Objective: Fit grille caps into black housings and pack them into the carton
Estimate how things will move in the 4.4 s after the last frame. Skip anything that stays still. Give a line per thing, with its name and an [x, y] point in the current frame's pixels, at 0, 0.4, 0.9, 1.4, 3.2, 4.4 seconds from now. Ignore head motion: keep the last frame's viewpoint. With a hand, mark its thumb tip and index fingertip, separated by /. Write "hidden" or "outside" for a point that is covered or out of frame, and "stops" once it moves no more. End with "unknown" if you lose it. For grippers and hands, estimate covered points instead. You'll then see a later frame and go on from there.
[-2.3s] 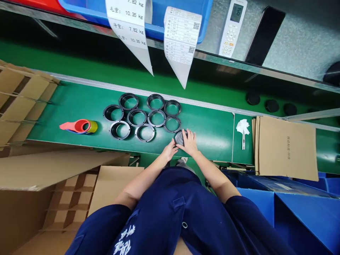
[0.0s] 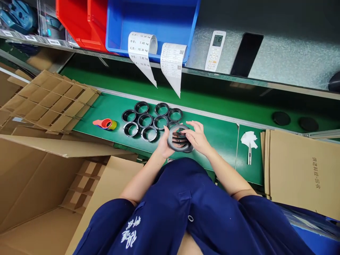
round black grille cap: [180, 138] [179, 137] [177, 145] [184, 124] [201, 129] [201, 132]
round black grille cap: [281, 118] [281, 118] [281, 118] [281, 118] [270, 115] [179, 136]
left hand: [165, 125]/[182, 127] [164, 124]/[182, 128] [173, 133]/[181, 139] unknown
right hand: [186, 134]/[180, 133] [193, 128]/[182, 130] [175, 157]/[175, 140] [180, 133]/[186, 117] [275, 106]/[271, 107] [183, 127]/[179, 132]

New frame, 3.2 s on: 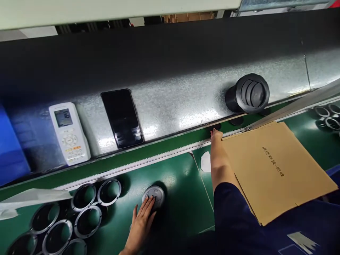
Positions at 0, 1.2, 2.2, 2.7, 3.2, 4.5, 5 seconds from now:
round black grille cap: [215, 127] outside outside [112, 195] [114, 202] [119, 199] [119, 199]
round black grille cap: [236, 120] [236, 120] [236, 120] [236, 120] [236, 120] [222, 121] [131, 212]
left hand: [150, 213]/[154, 200] outside outside outside/[91, 254] outside unknown
right hand: [212, 122]/[210, 125] outside outside [112, 211]/[102, 188] [103, 214]/[101, 197] [220, 121]/[218, 122] [130, 239]/[131, 250]

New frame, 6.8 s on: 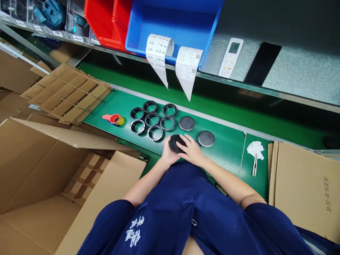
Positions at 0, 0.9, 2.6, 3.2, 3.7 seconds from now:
round black grille cap: [186, 123] hidden [200, 120] [137, 165] [69, 185]
round black grille cap: [177, 144] [159, 103] [172, 108] [37, 205] [37, 207]
black ring housing: [169, 110] [169, 110] [179, 116] hidden hidden
left hand: [171, 135]/[180, 137] [156, 146]/[159, 146] [176, 111]/[172, 109] [63, 192]/[66, 194] [60, 201]/[64, 202]
right hand: [177, 155]/[175, 142] [163, 114]/[167, 100] [204, 117]/[208, 120] [139, 159]/[147, 155] [69, 180]/[84, 173]

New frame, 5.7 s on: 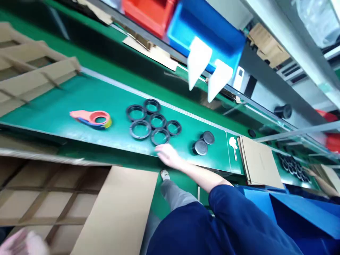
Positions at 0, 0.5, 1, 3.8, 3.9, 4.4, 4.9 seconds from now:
round black grille cap: [201, 147] [205, 146] [195, 172] hidden hidden hidden hidden
round black grille cap: [208, 137] [200, 138] hidden hidden hidden hidden hidden
black ring housing: [197, 149] [199, 149] [189, 171] hidden hidden hidden hidden
silver utility knife: [235, 153] [235, 153] [235, 153] [235, 153] [235, 153] [236, 149] [218, 141]
right hand: [160, 155]/[156, 152] [205, 143]/[200, 133] unknown

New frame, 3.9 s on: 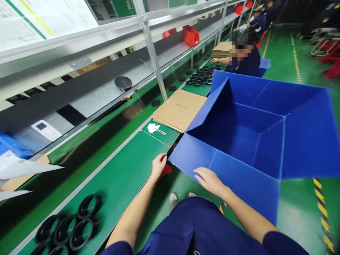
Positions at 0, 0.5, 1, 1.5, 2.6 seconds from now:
silver utility knife: [161, 132] [159, 132] [157, 135] [219, 162] hidden
blue corrugated plastic box: [250, 138] [250, 138] [250, 138] [250, 138] [233, 132]
left hand: [164, 158]/[166, 156] [164, 134]/[162, 133] [159, 127]/[159, 126] [229, 177]/[227, 174] [276, 174]/[261, 174]
right hand: [194, 178]/[191, 175] [191, 176]/[189, 173] [188, 170]/[186, 167] [235, 171]/[227, 164] unknown

